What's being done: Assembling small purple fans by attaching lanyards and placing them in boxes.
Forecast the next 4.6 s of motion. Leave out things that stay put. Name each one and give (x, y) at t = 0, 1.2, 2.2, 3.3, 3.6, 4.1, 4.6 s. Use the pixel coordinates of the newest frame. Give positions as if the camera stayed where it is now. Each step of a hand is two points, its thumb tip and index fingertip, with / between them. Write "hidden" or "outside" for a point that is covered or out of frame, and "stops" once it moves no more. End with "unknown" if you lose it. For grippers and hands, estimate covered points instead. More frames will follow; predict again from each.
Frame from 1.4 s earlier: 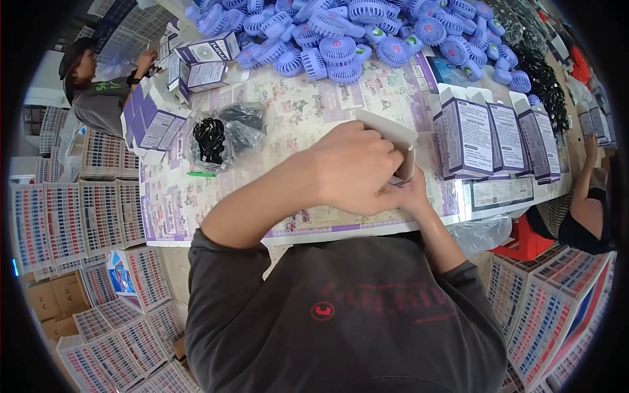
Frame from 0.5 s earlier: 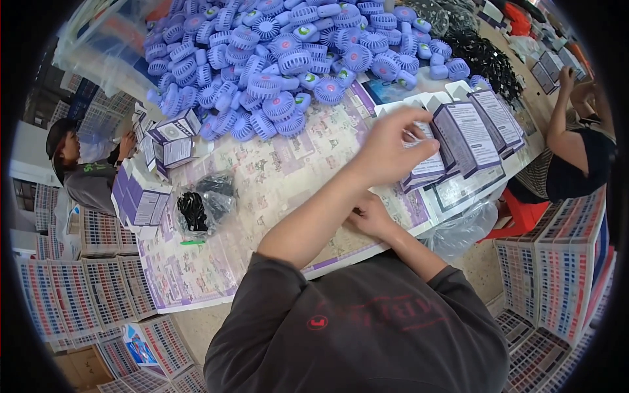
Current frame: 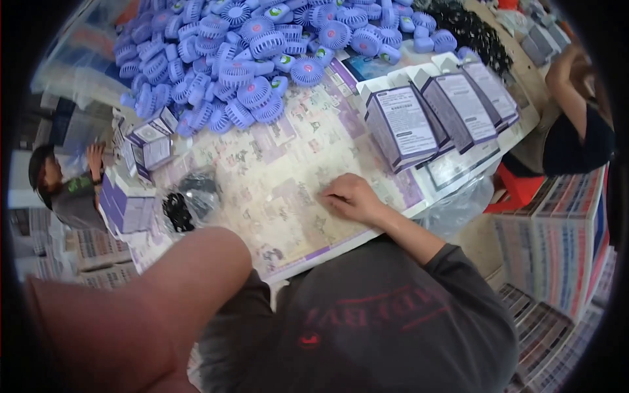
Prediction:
purple and white carton: (152, 130) (152, 130) (136, 141) (314, 171) (313, 191) (311, 202) (327, 199)
small purple fan: hidden hidden hidden hidden hidden (200, 114) (263, 233)
left hand: (209, 269)/(183, 214) (164, 377)/(152, 370) (171, 111)/(141, 117) (324, 200)/(319, 181) (275, 160)/(267, 131) (193, 114)/(197, 107) (290, 255)/(263, 207)
right hand: (329, 201)/(325, 195) (338, 210)/(332, 206) (338, 205)/(332, 202) (340, 188)/(344, 164) (320, 208)/(320, 173) (319, 215)/(315, 187) (332, 213)/(328, 186)

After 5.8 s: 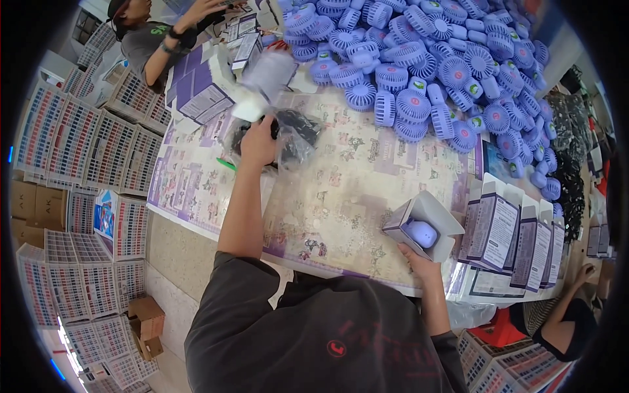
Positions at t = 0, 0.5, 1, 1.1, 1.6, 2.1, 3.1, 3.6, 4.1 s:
purple and white carton: (423, 228) (423, 228) (420, 227) (421, 227) (439, 225) (421, 228) (518, 237) stops
purple and white carton: hidden (301, 68) (301, 68) (301, 68) (301, 68) (301, 68) (299, 64) (419, 198) (432, 219)
small purple fan: (421, 234) (422, 233) (417, 231) (415, 231) (423, 234) (405, 235) hidden hidden hidden
black lanyard: hidden (260, 121) (332, 142) (351, 148) (389, 193) (414, 225) hidden hidden hidden
black lanyard: hidden hidden (321, 156) (331, 169) stops
left hand: (281, 137)/(273, 119) (264, 125)/(261, 128) (321, 142)/(324, 142) (339, 153)/(341, 151) (419, 238)/(425, 230) (410, 246)/(428, 213) (298, 81)/(288, 82) (388, 209)/(397, 210) (397, 219)/(408, 227)
right hand: (397, 246)/(413, 227) (398, 245)/(416, 224) (396, 245)/(415, 224) (396, 244)/(414, 223) (395, 245)/(415, 222) (393, 244)/(414, 222) (400, 238)/(400, 235) (439, 235)/(447, 225) (424, 239)/(445, 217)

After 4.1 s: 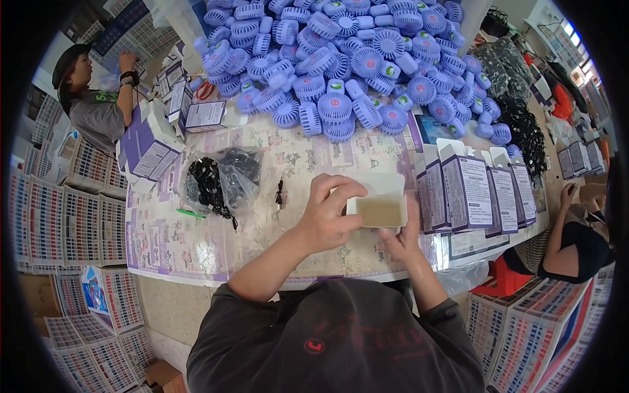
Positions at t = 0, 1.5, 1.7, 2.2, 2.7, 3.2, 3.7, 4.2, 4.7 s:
purple and white carton: (378, 204) (392, 208) (383, 206) (400, 188) (374, 213) (416, 198) (427, 198) stops
purple and white carton: hidden (209, 110) (209, 110) (209, 110) (209, 110) (209, 110) (200, 111) (356, 209) (388, 223)
small purple fan: hidden (380, 215) (374, 212) (369, 216) (364, 221) hidden hidden hidden hidden
black lanyard: (279, 193) (279, 193) (281, 185) (331, 204) (382, 223) hidden hidden hidden hidden
left hand: (346, 215)/(358, 219) (355, 204)/(364, 193) (283, 184)/(279, 175) (389, 219)/(385, 215) (372, 245)/(373, 211) (410, 193)/(400, 177) (211, 120)/(217, 120) (318, 174)/(315, 185) (371, 196)/(362, 201)
right hand: (381, 225)/(394, 198) (371, 236)/(380, 211) (373, 236)/(382, 211) (372, 235)/(382, 217) (371, 241)/(383, 210) (412, 251)/(412, 241) (388, 250)/(384, 243) (400, 223)/(401, 210) (380, 251)/(390, 209)

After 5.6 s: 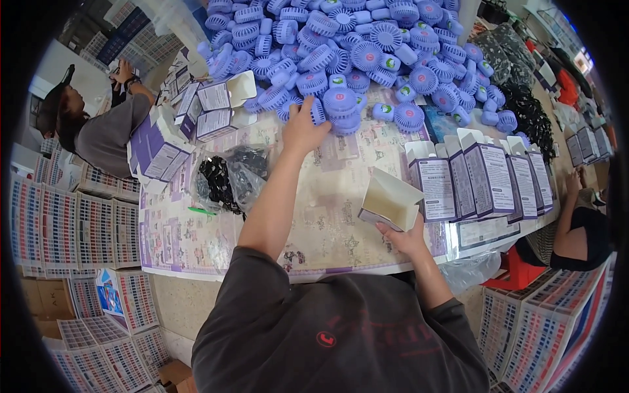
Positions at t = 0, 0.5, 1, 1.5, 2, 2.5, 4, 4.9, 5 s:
purple and white carton: (390, 201) (395, 205) (408, 210) (391, 204) (391, 204) (402, 188) (441, 169) stops
purple and white carton: hidden hidden hidden hidden hidden hidden (196, 149) (410, 218) (407, 223)
small purple fan: (314, 109) (331, 154) (394, 217) (380, 207) (381, 208) hidden hidden hidden hidden
black lanyard: hidden hidden hidden (223, 172) (215, 151) hidden hidden hidden hidden
left hand: (320, 119)/(307, 102) (318, 151)/(318, 124) (387, 229)/(402, 215) (228, 172)/(225, 167) (214, 160)/(211, 161) (384, 216)/(382, 208) (210, 156)/(195, 140) (374, 224)/(388, 193) (373, 211)/(388, 187)
right hand: (377, 224)/(389, 199) (377, 227)/(389, 200) (375, 229)/(388, 198) (376, 228)/(390, 201) (375, 229)/(388, 202) (373, 226)/(387, 196) (418, 232)/(417, 228) (401, 220)/(419, 189) (387, 225)/(408, 193)

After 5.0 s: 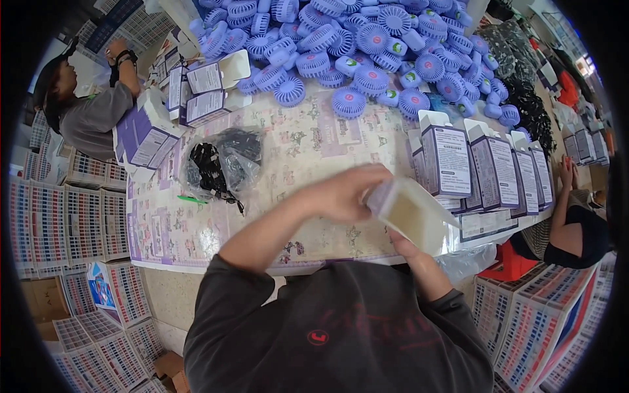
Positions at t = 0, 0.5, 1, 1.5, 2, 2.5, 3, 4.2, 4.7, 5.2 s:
purple and white carton: (411, 214) (391, 187) (391, 190) (395, 188) (396, 190) (398, 187) (393, 199) hidden (463, 151) (463, 151)
purple and white carton: hidden hidden (194, 124) (194, 124) (194, 124) (194, 124) (194, 124) (411, 169) (435, 203) (408, 207)
small purple fan: (349, 102) (357, 134) (393, 183) (388, 194) (389, 197) (389, 201) (389, 206) hidden hidden hidden
black lanyard: hidden hidden hidden (218, 186) (205, 157) (306, 184) (405, 214) hidden hidden hidden
left hand: (375, 201)/(391, 176) (358, 143)/(353, 119) (399, 203)/(399, 172) (217, 186)/(210, 175) (222, 183)/(212, 167) (382, 216)/(387, 198) (390, 221)/(378, 179) (372, 210)/(358, 154) (391, 221)/(403, 191) (325, 119)/(305, 97)
right hand: (390, 216)/(411, 183) (383, 218)/(398, 188) (380, 221)/(393, 190) (387, 220)/(397, 189) (386, 222)/(398, 192) (377, 227)/(393, 194) (390, 228)/(402, 195) (416, 212)/(434, 184) (413, 234)/(431, 197) (401, 238)/(410, 203)

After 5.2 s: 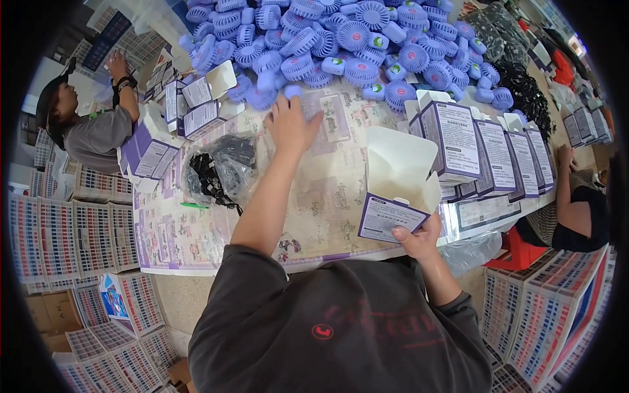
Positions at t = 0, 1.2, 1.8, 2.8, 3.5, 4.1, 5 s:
purple and white carton: (397, 196) (371, 210) (383, 182) (389, 170) (370, 183) (458, 125) (448, 134)
small purple fan: (275, 96) (356, 189) (387, 190) hidden (356, 191) hidden hidden
left hand: (316, 117)/(294, 98) (362, 201)/(361, 173) (252, 178)/(244, 178) (371, 206)/(369, 191) (365, 226)/(361, 180) (470, 131)/(457, 114) (333, 183)/(353, 162)
right hand: (393, 229)/(402, 194) (373, 226)/(384, 182) (376, 212)/(386, 183) (364, 213)/(374, 181) (363, 218)/(373, 188) (367, 208)/(365, 203) (394, 196)/(399, 176)

